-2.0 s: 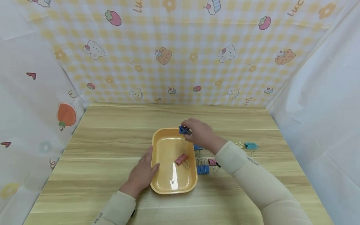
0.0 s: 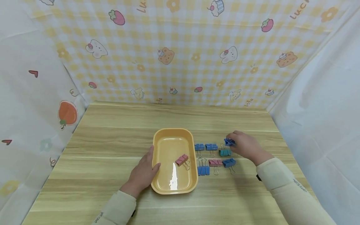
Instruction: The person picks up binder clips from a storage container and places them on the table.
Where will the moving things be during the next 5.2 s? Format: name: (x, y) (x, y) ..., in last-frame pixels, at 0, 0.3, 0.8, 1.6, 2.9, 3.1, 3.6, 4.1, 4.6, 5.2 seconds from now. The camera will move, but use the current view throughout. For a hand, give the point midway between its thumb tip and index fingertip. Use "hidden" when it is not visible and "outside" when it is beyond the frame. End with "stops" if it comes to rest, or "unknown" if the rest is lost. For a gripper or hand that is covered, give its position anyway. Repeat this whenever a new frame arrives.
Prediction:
blue binder clip: (229, 142) (235, 147) (239, 152) (242, 159) (243, 163) (243, 163) (245, 164) stops
right hand: (228, 144) (233, 148) (237, 154) (239, 161) (241, 165) (240, 165) (239, 159) (235, 145) (228, 139) (213, 138)

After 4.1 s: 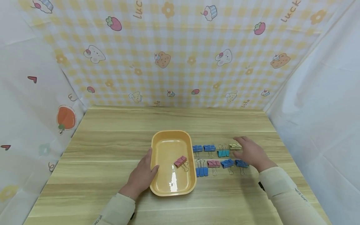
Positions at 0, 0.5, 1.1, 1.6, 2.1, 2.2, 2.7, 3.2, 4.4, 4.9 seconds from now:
right hand: (232, 146) (225, 139) (210, 139) (196, 141) (184, 146) (182, 147) (174, 153) (171, 159) (172, 164) (173, 166)

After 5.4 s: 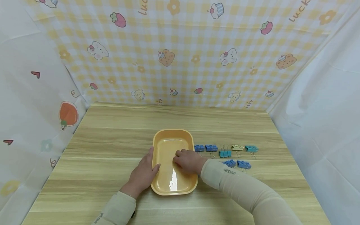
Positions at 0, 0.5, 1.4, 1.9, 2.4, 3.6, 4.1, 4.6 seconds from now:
pink binder clip: hidden hidden hidden (177, 163) (177, 158) (189, 148) (197, 147) (206, 147)
right hand: (174, 165) (176, 165) (176, 165) (176, 164) (175, 159) (186, 150) (192, 148) (201, 149)

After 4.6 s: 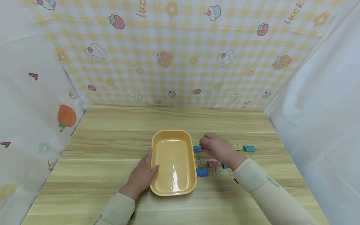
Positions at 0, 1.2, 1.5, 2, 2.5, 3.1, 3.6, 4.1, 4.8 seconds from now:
pink binder clip: (205, 148) (225, 148) (231, 147) (238, 148) (245, 151) (253, 156) (254, 159) (255, 162) (254, 164)
right hand: (200, 149) (222, 150) (228, 151) (236, 151) (243, 154) (251, 160) (252, 164) (253, 167) (252, 168)

